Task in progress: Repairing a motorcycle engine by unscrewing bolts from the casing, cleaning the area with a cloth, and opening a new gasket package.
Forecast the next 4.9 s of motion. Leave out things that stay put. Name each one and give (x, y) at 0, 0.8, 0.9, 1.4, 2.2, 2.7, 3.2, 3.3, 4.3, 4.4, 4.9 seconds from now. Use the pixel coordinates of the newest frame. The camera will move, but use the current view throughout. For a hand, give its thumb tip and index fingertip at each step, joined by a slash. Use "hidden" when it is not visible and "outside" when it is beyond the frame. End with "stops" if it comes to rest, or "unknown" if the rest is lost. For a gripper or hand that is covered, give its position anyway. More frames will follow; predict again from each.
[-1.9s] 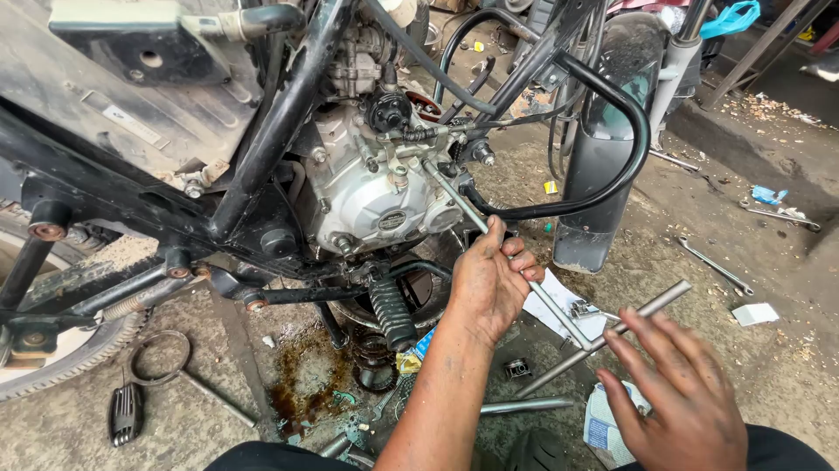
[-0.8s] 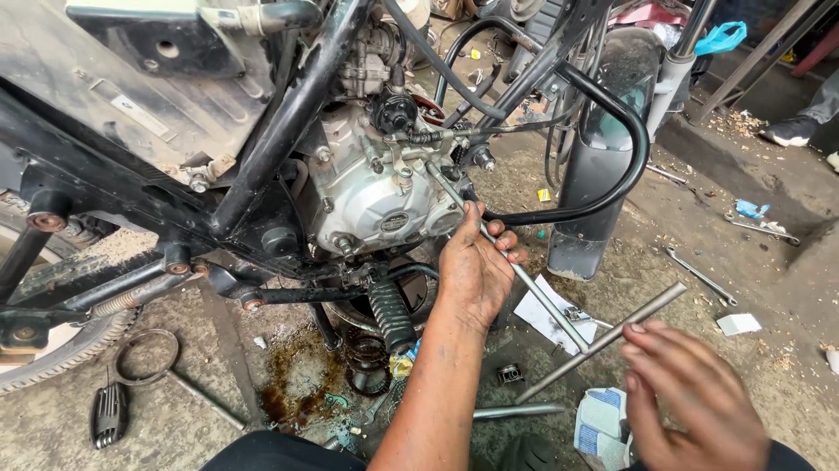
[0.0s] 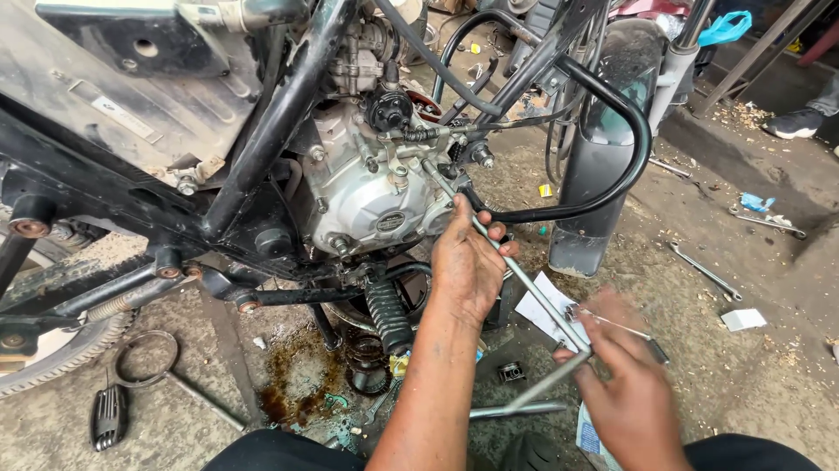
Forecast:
steel T-handle socket wrench: (534, 289) (528, 295) (532, 292) (542, 287) (526, 294) (511, 267) (518, 273) (518, 274) (474, 300) (482, 298) (487, 307)
left hand: (453, 196)/(470, 208) (419, 189)/(451, 198) (425, 192)/(458, 200) (479, 213)/(504, 224) (495, 260)/(466, 241) (617, 336)/(604, 320) (627, 325)/(607, 327) (624, 325)/(604, 327) (446, 276)/(472, 280) (449, 268)/(476, 278) (446, 249)/(471, 271)
right hand: (572, 350)/(566, 353) (609, 362)/(583, 348) (600, 350)/(564, 355) (610, 339)/(596, 339) (537, 324)/(549, 309) (563, 336)/(570, 336) (578, 331)/(565, 329) (596, 328)/(573, 326) (487, 341)/(504, 319) (481, 379)/(491, 356) (513, 450)/(524, 403)

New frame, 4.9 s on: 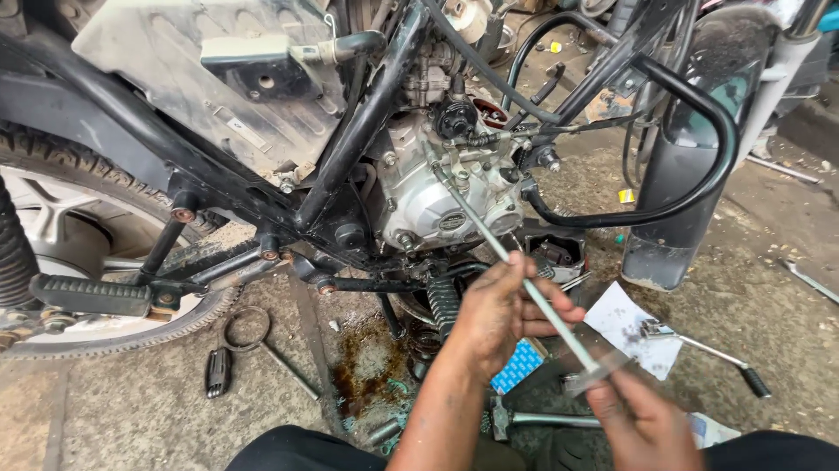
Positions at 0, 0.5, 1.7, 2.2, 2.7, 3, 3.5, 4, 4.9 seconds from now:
steel T-handle socket wrench: (547, 310) (524, 312) (518, 318) (511, 318) (505, 319) (500, 318) (512, 314) (519, 316) (524, 312)
left hand: (509, 250)/(533, 273) (488, 239)/(507, 255) (478, 218)/(482, 234) (465, 204)/(473, 224) (455, 199)/(466, 213) (454, 196)/(465, 210) (463, 200)/(473, 219) (484, 215)/(486, 239) (474, 190)/(483, 221)
right hand: (562, 454)/(579, 410) (571, 410)/(574, 362) (565, 413)/(565, 355) (584, 461)/(572, 430) unknown

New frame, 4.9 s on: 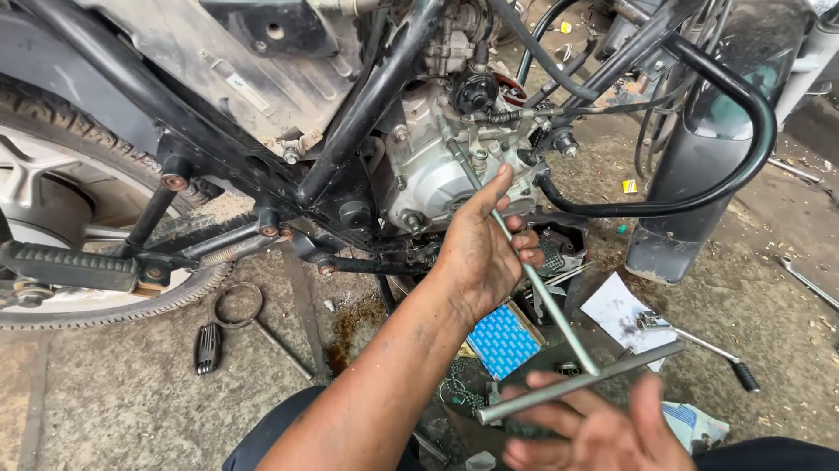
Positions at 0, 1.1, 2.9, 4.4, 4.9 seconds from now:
steel T-handle socket wrench: (548, 301) (544, 299) (502, 276) (593, 284) (588, 280)
left hand: (503, 167)/(505, 201) (488, 161)/(501, 194) (643, 392)/(593, 364) (702, 408)/(675, 390) (720, 402)/(716, 353)
right hand: (632, 425)/(570, 416) (648, 375)/(618, 332) (526, 441)/(533, 404) unknown

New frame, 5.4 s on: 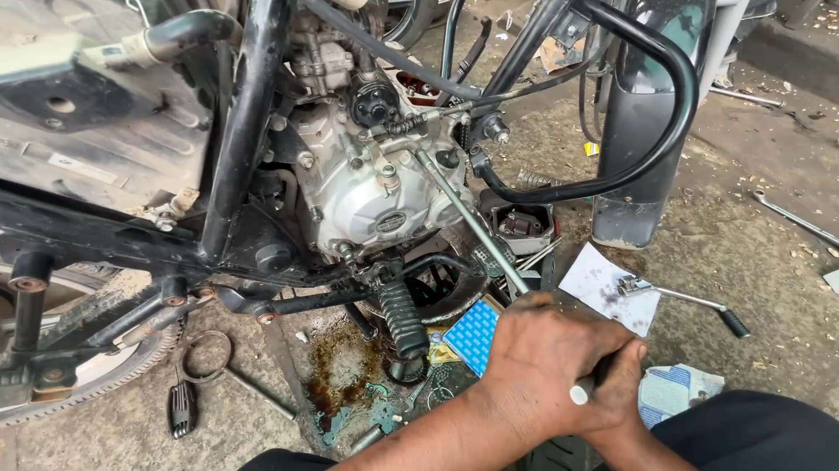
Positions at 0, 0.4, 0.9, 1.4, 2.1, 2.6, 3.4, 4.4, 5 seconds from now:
steel T-handle socket wrench: (511, 275) (508, 273) (540, 273) (549, 268) (529, 279) (564, 298) (531, 317) (549, 311) (551, 310)
left hand: (638, 367)/(622, 356) (647, 363)/(627, 348) (663, 377)/(646, 344) (641, 396)/(640, 330) (639, 343)/(612, 330) (454, 237)/(443, 228) (444, 229)/(445, 220) (458, 212)/(461, 212) (454, 215)/(456, 211)
right hand: (610, 347)/(578, 333) (622, 346)/(580, 332) (577, 356)/(585, 335) (582, 330)/(591, 315) (579, 338)/(561, 329) (596, 332)/(577, 331) (555, 350)/(556, 320) (596, 350)/(566, 358) (648, 351)/(588, 349)

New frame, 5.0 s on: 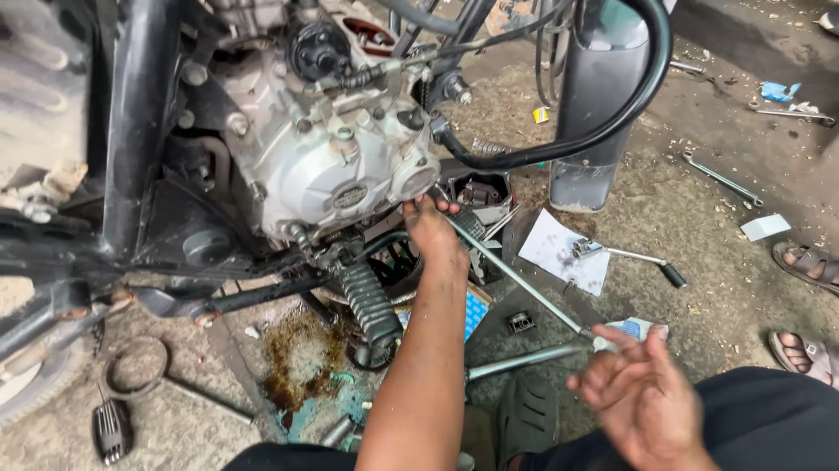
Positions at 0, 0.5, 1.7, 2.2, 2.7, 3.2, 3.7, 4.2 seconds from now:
steel T-handle socket wrench: (535, 293) (540, 269) (532, 290) (536, 285) (535, 282) stops
right hand: (645, 335)/(581, 335) (611, 355)/(588, 362) (592, 328)/(573, 337) (580, 340)/(584, 318) (584, 333)/(594, 312) (594, 332)/(595, 318) (584, 327)/(570, 340) (598, 328)/(589, 320)

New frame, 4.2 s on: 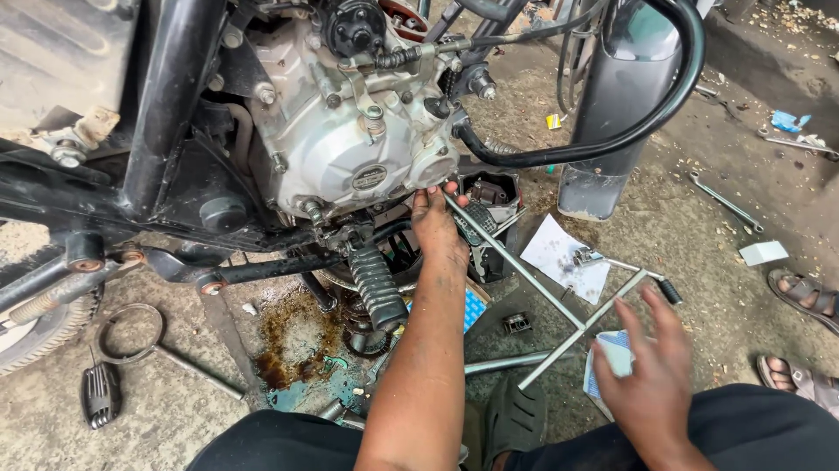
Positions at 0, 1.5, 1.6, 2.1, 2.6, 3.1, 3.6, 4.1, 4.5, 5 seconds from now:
steel T-handle socket wrench: (537, 285) (527, 301) (522, 301) (535, 292) (529, 296) (521, 291) (501, 271) (499, 272) (508, 272) (512, 277)
left hand: (433, 184)/(437, 177) (432, 185)/(435, 179) (429, 185)/(433, 179) (437, 186)/(436, 180) (434, 188)/(436, 180) (499, 264)/(494, 227) (637, 338)/(603, 330) (606, 322)/(592, 309) stops
right hand: (601, 338)/(591, 330) (574, 338)/(551, 364) (566, 357)/(558, 379) (593, 334)/(576, 361) (596, 335)/(555, 354) (531, 320)/(541, 305) (543, 334)/(533, 318) (520, 351)/(514, 342) (514, 367)/(507, 360) (478, 365)/(470, 362)

